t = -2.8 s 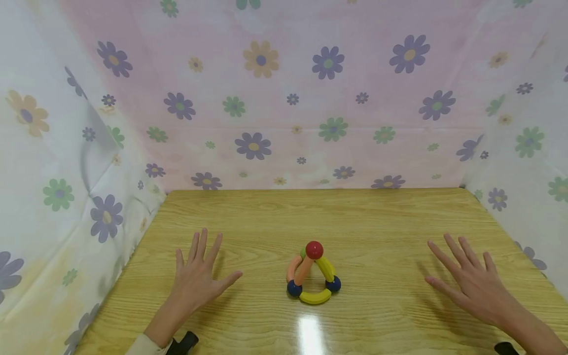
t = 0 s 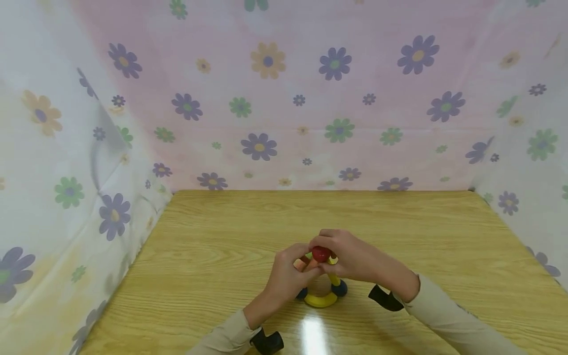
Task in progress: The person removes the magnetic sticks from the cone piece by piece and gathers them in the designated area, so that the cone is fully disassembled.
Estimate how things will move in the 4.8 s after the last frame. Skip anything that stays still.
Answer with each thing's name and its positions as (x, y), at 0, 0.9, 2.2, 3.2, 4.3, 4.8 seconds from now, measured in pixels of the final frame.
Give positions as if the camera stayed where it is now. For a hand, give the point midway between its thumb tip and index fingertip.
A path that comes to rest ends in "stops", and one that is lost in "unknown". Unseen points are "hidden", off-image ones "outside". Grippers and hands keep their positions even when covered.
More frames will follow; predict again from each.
red magnetic ball: (320, 253) (322, 253) (321, 255) (323, 254) (346, 225) (355, 219)
straight orange magnetic stick: (311, 266) (309, 265) (312, 268) (310, 285) (311, 279) (312, 280)
right hand: (318, 261) (320, 257) (319, 263) (320, 259) (347, 227) (356, 220)

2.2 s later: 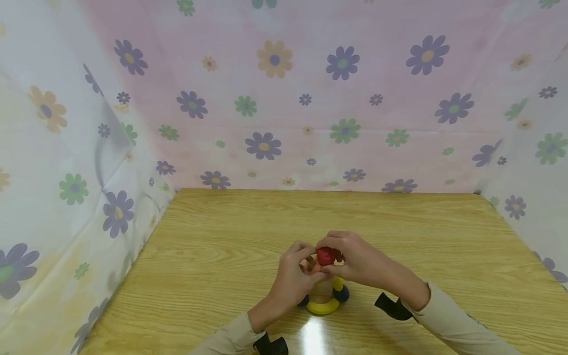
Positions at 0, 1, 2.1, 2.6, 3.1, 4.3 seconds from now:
red magnetic ball: (326, 256) (327, 255) (351, 227) (360, 220) (369, 221) (370, 224)
straight orange magnetic stick: (315, 269) (314, 287) (315, 280) stops
right hand: (324, 264) (324, 260) (351, 229) (360, 222) (370, 223) (372, 223)

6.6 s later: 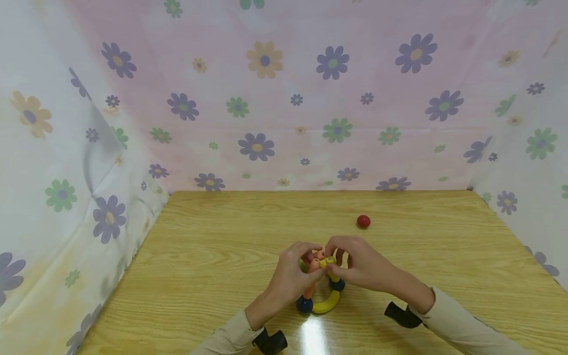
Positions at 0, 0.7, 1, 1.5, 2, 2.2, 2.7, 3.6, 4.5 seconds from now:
straight yellow magnetic stick: (333, 270) (340, 273) (345, 272) (361, 275) (366, 288) stops
straight orange magnetic stick: (311, 281) (311, 281) (311, 281) (312, 282) (312, 282) (312, 282) (312, 281) (310, 283) (291, 306)
straight orange magnetic stick: (319, 255) (320, 256) (320, 257) (321, 256) (322, 257) (322, 256) (321, 257) (320, 259) (308, 245)
left hand: (332, 261) (331, 262) (332, 262) (332, 261) (332, 261) (332, 261) (332, 261) (326, 260) (304, 311)
right hand: (332, 264) (344, 269) (344, 271) (361, 280) (370, 291) (368, 293) (369, 293) (324, 259) (314, 236)

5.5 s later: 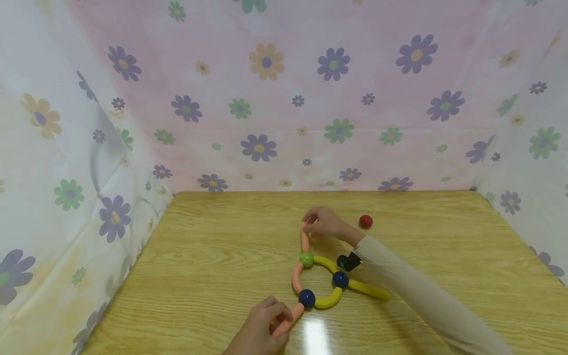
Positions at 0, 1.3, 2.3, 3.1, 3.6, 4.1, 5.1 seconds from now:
straight yellow magnetic stick: (368, 290) (368, 290) (369, 289) (368, 289) (366, 293) (376, 293) (399, 242)
straight orange magnetic stick: (288, 321) (288, 331) stops
straight orange magnetic stick: (305, 239) (302, 241) (302, 241) (302, 241) (302, 241) (289, 240) (289, 241)
left hand: (298, 330) (326, 287) (349, 283) (351, 284) (351, 283) (341, 275) (340, 275)
right hand: (308, 227) (338, 248) (368, 291) (368, 293) (367, 297) (379, 299) (402, 246)

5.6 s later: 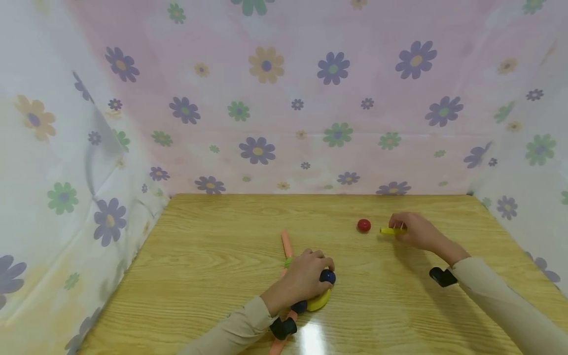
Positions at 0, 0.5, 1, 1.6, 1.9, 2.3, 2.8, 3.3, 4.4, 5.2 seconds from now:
straight orange magnetic stick: (282, 337) (282, 337) (282, 337) (282, 337) (293, 338) (297, 338) (296, 340) (331, 332) (347, 293) (346, 289)
straight orange magnetic stick: (287, 246) (287, 246) (287, 246) (287, 246) (280, 248) (279, 250) (277, 250) (253, 269) (261, 340) (268, 342)
ring of curved magnetic sticks and balls: (308, 285) (308, 285) (308, 284) (309, 285) (307, 286) (307, 288) (306, 289) (300, 283) (299, 298) (298, 298)
left hand: (338, 279) (339, 280) (339, 280) (339, 280) (336, 277) (329, 281) (320, 294) (320, 281) (324, 289) (330, 294)
right hand: (399, 234) (397, 229) (394, 229) (399, 230) (395, 241) (378, 267) (352, 297) (332, 318) (345, 295) (346, 292)

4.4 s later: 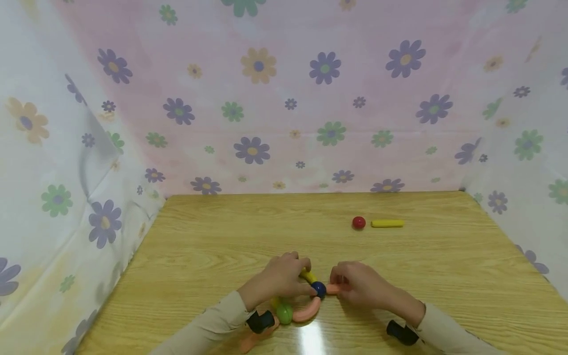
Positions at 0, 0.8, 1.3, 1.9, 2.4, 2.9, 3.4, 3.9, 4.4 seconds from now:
straight orange magnetic stick: (343, 289) (341, 286) (342, 286) (342, 290) (351, 287) (368, 277) (389, 257) (400, 241) (392, 235)
straight orange magnetic stick: (257, 337) (265, 340) (264, 341) (267, 343) stops
right hand: (341, 291) (341, 289) (341, 291) (342, 293) (354, 289) (365, 278) (385, 259) (399, 243) (389, 236)

